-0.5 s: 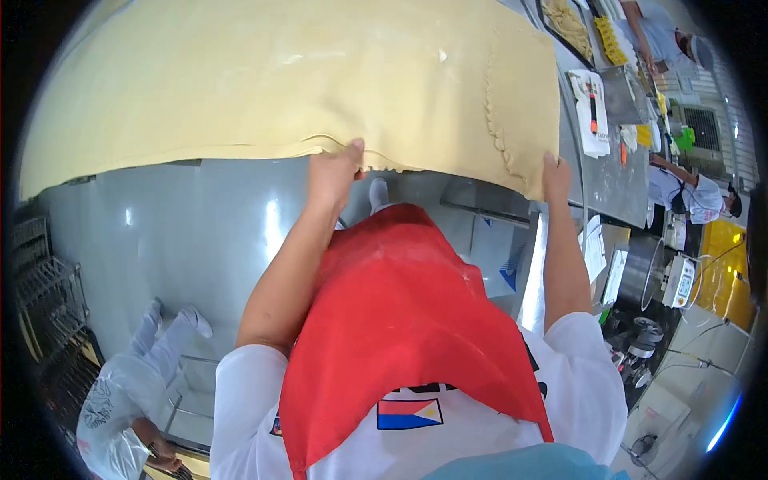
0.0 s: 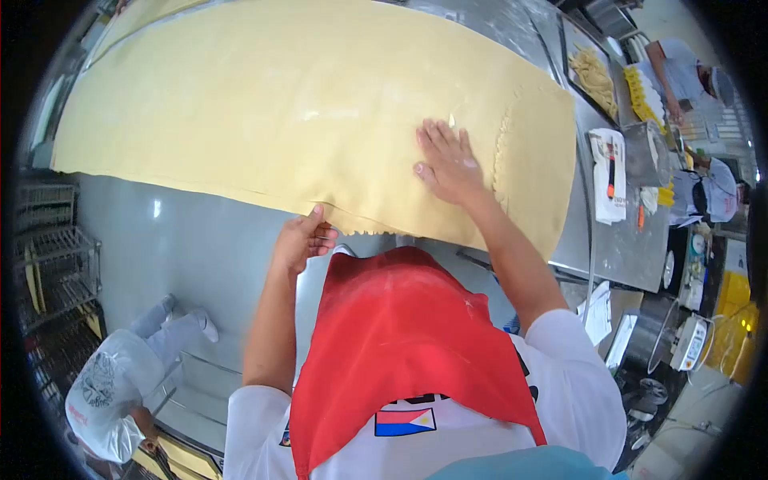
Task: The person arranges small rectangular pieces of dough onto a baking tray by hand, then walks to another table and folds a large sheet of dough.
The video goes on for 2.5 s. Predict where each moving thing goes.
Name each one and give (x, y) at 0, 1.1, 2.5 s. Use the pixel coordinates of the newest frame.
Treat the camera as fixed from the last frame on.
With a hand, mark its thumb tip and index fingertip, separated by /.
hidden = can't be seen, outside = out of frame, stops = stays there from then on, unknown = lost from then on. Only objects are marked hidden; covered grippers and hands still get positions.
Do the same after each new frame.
large sheet of yellow dough: (324, 114) (307, 133) (441, 123)
left hand: (324, 209)/(329, 224) (343, 235)/(340, 225) (383, 221)/(382, 210)
right hand: (422, 166)/(425, 130) (309, 228)/(286, 211) (591, 173)/(597, 160)

